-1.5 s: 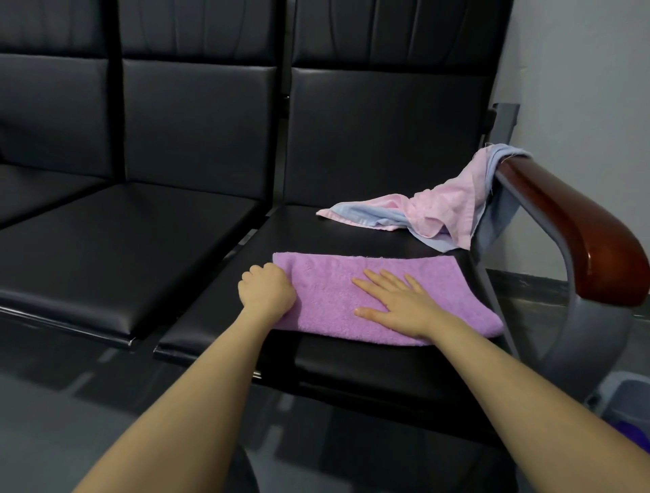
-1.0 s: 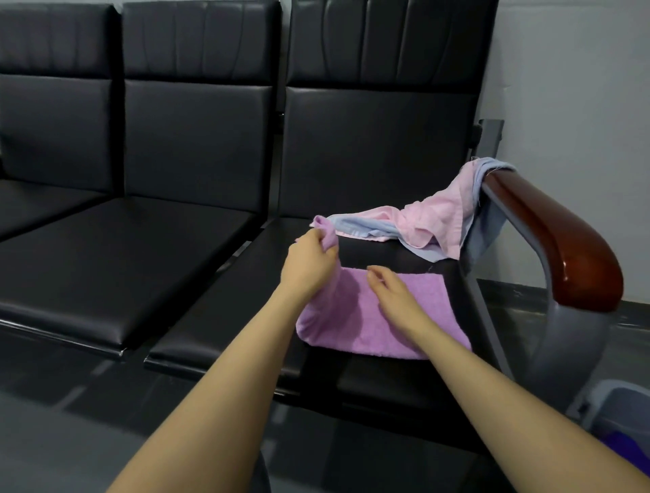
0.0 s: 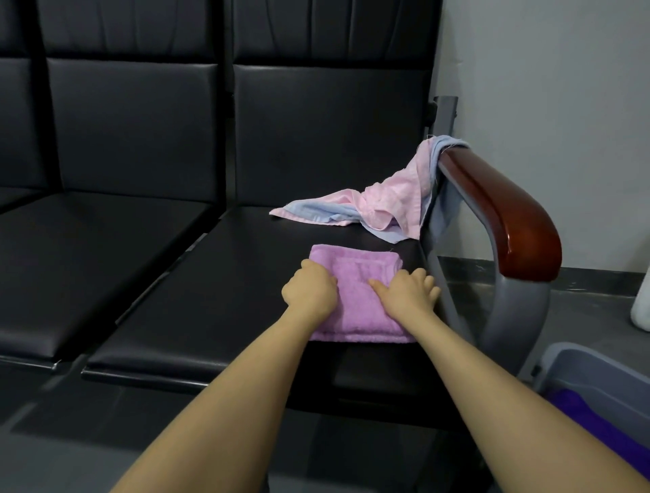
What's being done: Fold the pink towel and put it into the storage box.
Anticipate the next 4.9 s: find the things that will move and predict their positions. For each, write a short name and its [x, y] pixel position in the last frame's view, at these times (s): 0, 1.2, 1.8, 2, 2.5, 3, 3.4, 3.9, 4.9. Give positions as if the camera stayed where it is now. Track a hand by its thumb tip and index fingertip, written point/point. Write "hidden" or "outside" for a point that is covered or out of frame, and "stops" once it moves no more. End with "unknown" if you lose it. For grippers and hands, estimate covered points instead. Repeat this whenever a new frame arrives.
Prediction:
purplish pink towel: [357, 294] outside outside outside outside outside outside hidden hidden
pale pink towel: [394, 200] [394, 200] [394, 200] [394, 200] [394, 200] [394, 200] [394, 200] [394, 200] [374, 208]
left hand: [329, 274]/[306, 274] outside outside outside outside outside outside [385, 181]/[384, 191] [347, 218]/[351, 215]
right hand: [373, 275]/[403, 277] outside outside outside outside outside outside [440, 178]/[428, 183] [379, 225]/[370, 225]

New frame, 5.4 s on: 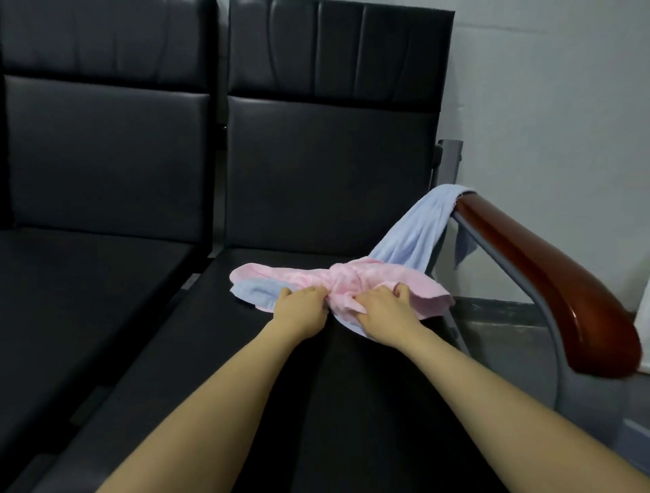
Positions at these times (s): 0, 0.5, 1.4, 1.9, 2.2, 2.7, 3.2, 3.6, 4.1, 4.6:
pale pink towel: [352, 281] [380, 276] [359, 350] [352, 347] [346, 357] [345, 355] [357, 363] [386, 352] [417, 335] [408, 320]
left hand: [322, 298]/[325, 295] [359, 282]/[361, 276] [308, 315]/[295, 335] [298, 323]/[282, 342] [274, 348]/[256, 335] [283, 347]/[246, 341] [259, 300]/[261, 287] [296, 239]/[329, 218] [434, 207]/[413, 224] [401, 135]/[393, 164]
right hand: [359, 306]/[347, 301] [403, 227]/[396, 247] [383, 305]/[386, 320] [381, 339]/[398, 346] [401, 314]/[401, 319] [408, 314]/[419, 327] [425, 286]/[414, 297] [428, 240]/[420, 252] [456, 135]/[438, 133] [448, 194]/[465, 217]

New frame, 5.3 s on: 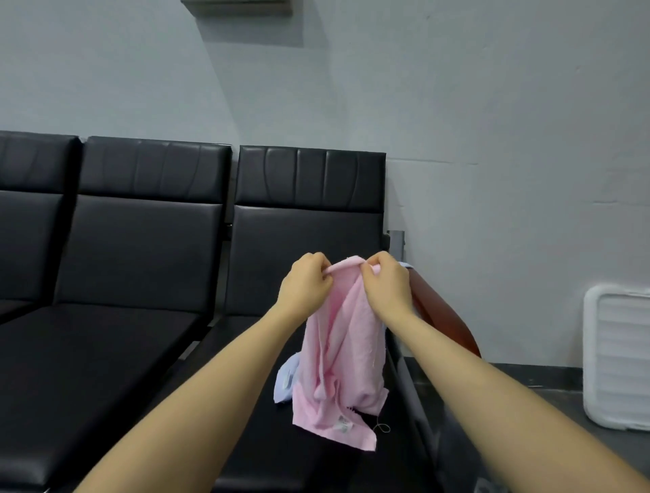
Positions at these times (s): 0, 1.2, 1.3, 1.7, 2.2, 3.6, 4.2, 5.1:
pale pink towel: [342, 351] [342, 341] [346, 336] [338, 337] [328, 323] [327, 328] [317, 281] [314, 387]
left hand: [320, 272]/[326, 272] [277, 215]/[287, 212] [287, 220]/[301, 218] [263, 237]/[270, 236] [268, 217]/[262, 220] [236, 251]/[245, 238] [238, 223]/[249, 215] [247, 331]/[237, 334]
right hand: [367, 259]/[367, 266] [438, 215]/[424, 213] [444, 218]/[427, 214] [425, 237]/[419, 244] [432, 226]/[422, 230] [430, 246]/[420, 246] [401, 237]/[390, 219] [375, 326]/[390, 325]

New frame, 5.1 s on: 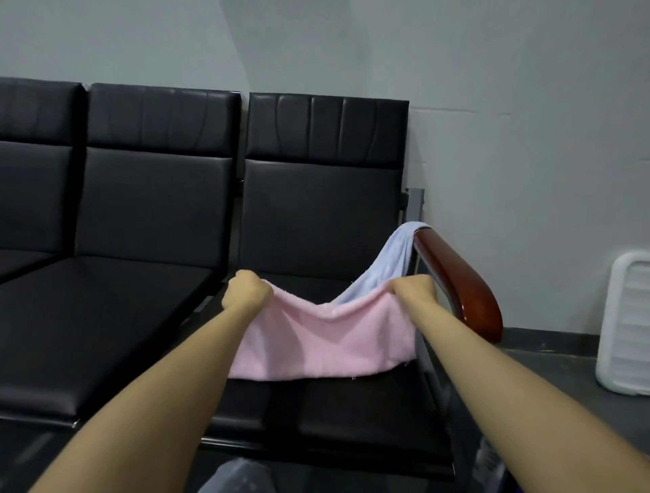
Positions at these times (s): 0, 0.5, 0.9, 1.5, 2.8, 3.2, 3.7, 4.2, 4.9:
pale pink towel: [325, 341] [321, 339] [318, 344] [313, 345] [365, 350] [359, 349] [364, 288] [541, 292] outside
left hand: [259, 285]/[249, 288] [241, 302]/[236, 307] [249, 315]/[231, 314] [240, 338]/[232, 337] [329, 332]/[319, 322] [327, 344]/[315, 328] [325, 278]/[318, 265] [475, 265]/[469, 252] outside
right hand: [389, 284]/[405, 284] [394, 294]/[390, 304] [367, 294]/[380, 289] [321, 342]/[316, 320] [388, 327]/[413, 328] [379, 339]/[400, 341] [390, 269]/[405, 264] [585, 272]/[601, 277] outside

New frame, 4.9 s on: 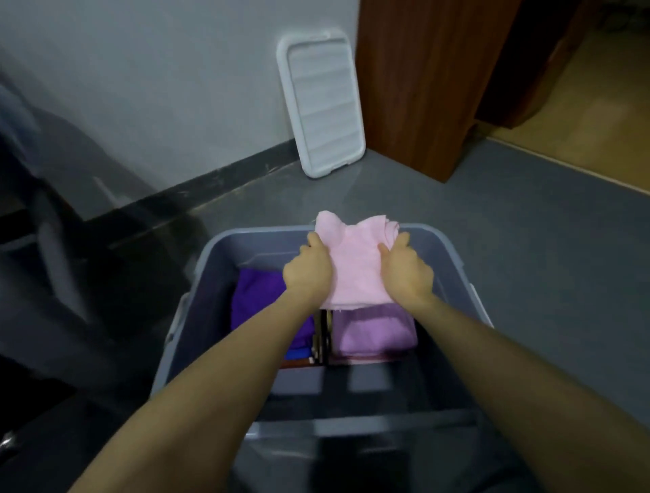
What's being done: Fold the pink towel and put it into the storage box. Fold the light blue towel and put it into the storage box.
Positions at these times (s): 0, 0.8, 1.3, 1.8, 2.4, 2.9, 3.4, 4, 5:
pale pink towel: [356, 262] [374, 306] [368, 310] [366, 309] [366, 309] hidden hidden hidden hidden
left hand: [316, 251]/[311, 245] [353, 296]/[356, 286] [350, 301]/[352, 292] [297, 231]/[298, 232] outside outside outside outside outside
right hand: [384, 243]/[401, 242] [401, 293]/[393, 271] [378, 300]/[376, 278] [349, 237]/[344, 236] outside outside outside outside outside

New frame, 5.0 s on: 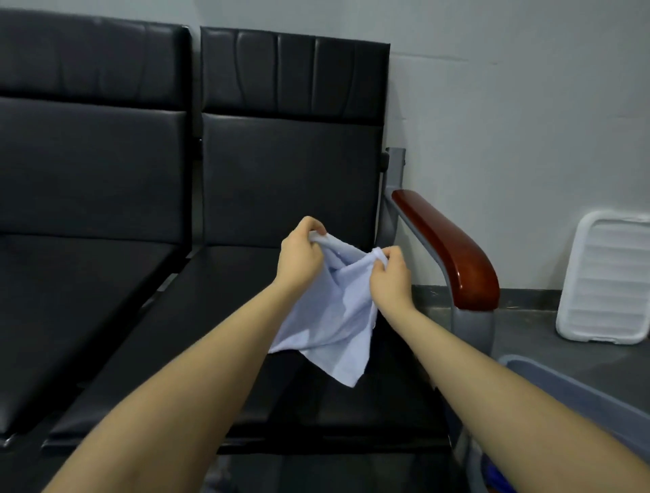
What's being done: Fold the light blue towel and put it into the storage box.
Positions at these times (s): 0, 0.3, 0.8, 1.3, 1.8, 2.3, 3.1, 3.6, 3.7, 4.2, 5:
light blue towel: [335, 308] [330, 287] [343, 244] [340, 210] [321, 303] [317, 335] [309, 344] [321, 341] [321, 341] [325, 339] [329, 274]
left hand: [308, 243]/[324, 235] [299, 192]/[314, 184] [275, 87]/[296, 81] [262, 21]/[278, 12] [249, 198]/[267, 198] [258, 289]/[259, 296] [292, 307]/[302, 310] [310, 336]/[321, 326] [310, 337]/[321, 329] [305, 309]/[305, 293] [247, 95]/[269, 83]
right hand: [377, 258]/[374, 257] [380, 225]/[386, 224] [437, 115]/[447, 142] [475, 60]/[497, 65] [391, 220]/[392, 232] [362, 304]/[375, 317] [343, 317]/[356, 329] [352, 336]/[360, 324] [345, 338]/[355, 328] [368, 293]/[369, 307] [445, 136]/[457, 149]

